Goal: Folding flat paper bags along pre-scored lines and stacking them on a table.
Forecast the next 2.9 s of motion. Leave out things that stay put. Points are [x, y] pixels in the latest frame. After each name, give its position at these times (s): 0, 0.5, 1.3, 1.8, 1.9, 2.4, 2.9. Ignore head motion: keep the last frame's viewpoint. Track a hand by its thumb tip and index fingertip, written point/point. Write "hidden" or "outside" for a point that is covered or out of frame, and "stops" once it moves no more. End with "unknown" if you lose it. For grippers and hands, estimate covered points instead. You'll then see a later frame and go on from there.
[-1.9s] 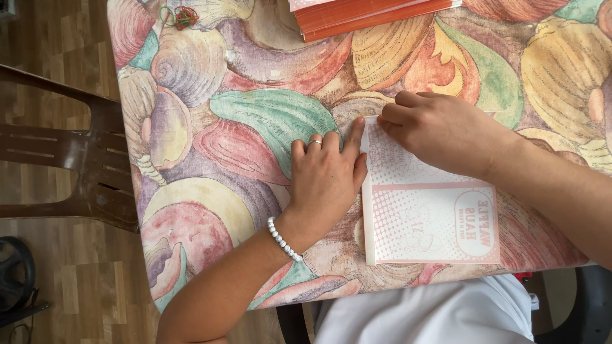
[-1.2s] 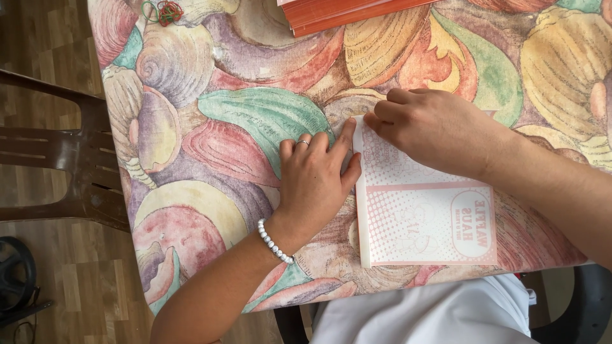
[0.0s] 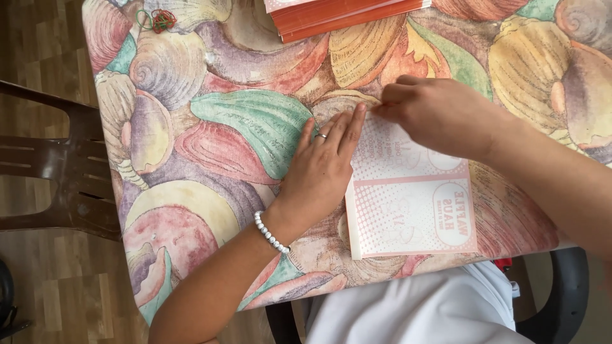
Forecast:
left hand: [345, 152]/[362, 108] [351, 156]/[369, 121] [355, 147]/[371, 111] [368, 141]/[386, 110] [372, 139]/[386, 110] [371, 132]/[396, 109] [382, 130]/[394, 113]
right hand: [402, 113]/[373, 114] [469, 101]/[443, 110] [450, 122]/[420, 108] [450, 121]/[411, 107] [450, 121]/[413, 108] [446, 116]/[442, 115] [444, 117]/[427, 107]

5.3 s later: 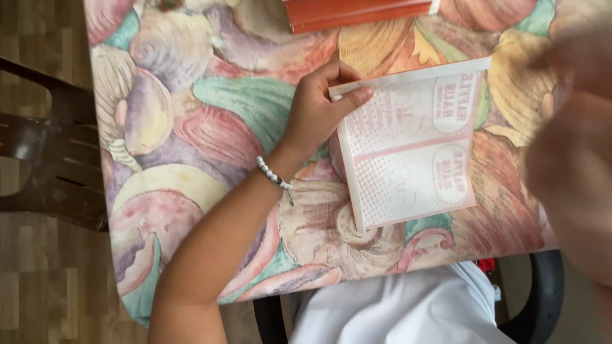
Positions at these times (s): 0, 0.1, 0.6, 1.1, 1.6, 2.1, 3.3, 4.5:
white and orange Waffle Haus paper bag: [409, 146] [416, 140] [452, 85] [454, 127] [418, 121] [454, 128] [418, 139] [414, 146]
left hand: [372, 91]/[364, 91] [372, 84]/[363, 85] [371, 103]/[380, 89] [361, 85]/[365, 72] [365, 102]/[355, 74] [406, 123]/[444, 111] [401, 107]/[412, 97] [409, 112]/[415, 103]
right hand: [517, 65]/[560, 7] [482, 81]/outside [469, 91]/[478, 70] [493, 99]/[486, 95] [481, 105]/[476, 91] [427, 144]/[465, 55] [447, 135]/[471, 110] [453, 143]/[461, 92]

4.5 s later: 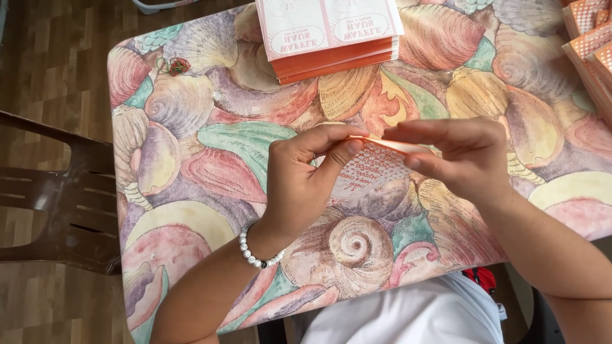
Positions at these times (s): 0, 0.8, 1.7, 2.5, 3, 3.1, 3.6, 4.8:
white and orange Waffle Haus paper bag: [371, 168] [374, 168] [371, 175] [366, 168] [369, 171] [370, 169] [397, 181] [405, 139]
left hand: [358, 142]/[363, 134] [361, 150]/[365, 137] [357, 144]/[359, 137] [343, 140]/[344, 133] [338, 139]/[335, 126] [337, 139]/[334, 126] [356, 157]/[355, 150] [337, 147]/[338, 149]
right hand: [405, 163]/[405, 123] [404, 155]/[412, 146] [403, 161]/[410, 150] [390, 202]/[396, 167] [410, 158]/[416, 122] [410, 150]/[415, 134] [440, 150]/[446, 136] [367, 168]/[376, 172]

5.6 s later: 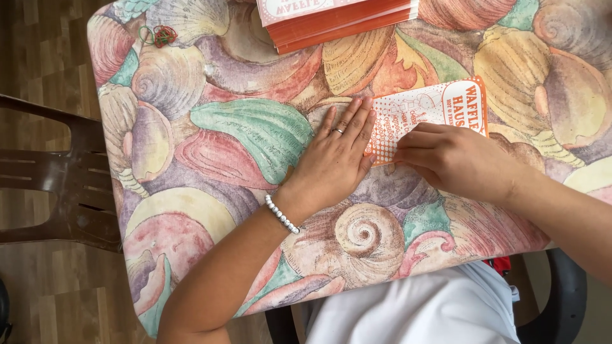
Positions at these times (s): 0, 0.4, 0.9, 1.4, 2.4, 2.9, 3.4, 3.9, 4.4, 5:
right hand: [400, 166]/[395, 161] [419, 163]/[406, 160] [437, 164]/[418, 154] [458, 157]/[439, 149] [386, 171]/[385, 165] [388, 170]/[387, 164] [438, 159]/[423, 154] [453, 160]/[442, 152] [464, 156]/[451, 148] [474, 151]/[466, 146]

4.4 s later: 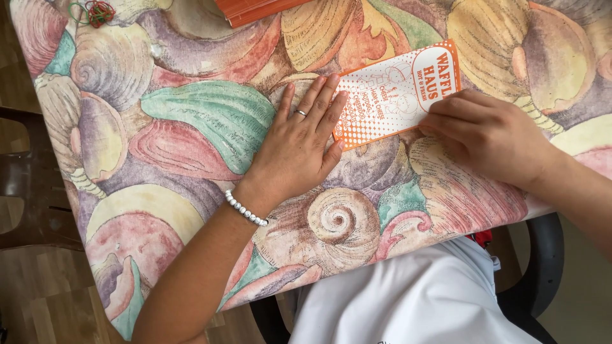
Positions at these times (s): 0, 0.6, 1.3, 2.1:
right hand: [437, 130]/[422, 122] [446, 124]/[438, 120] [429, 122]/[423, 110] [439, 99]/[432, 99]

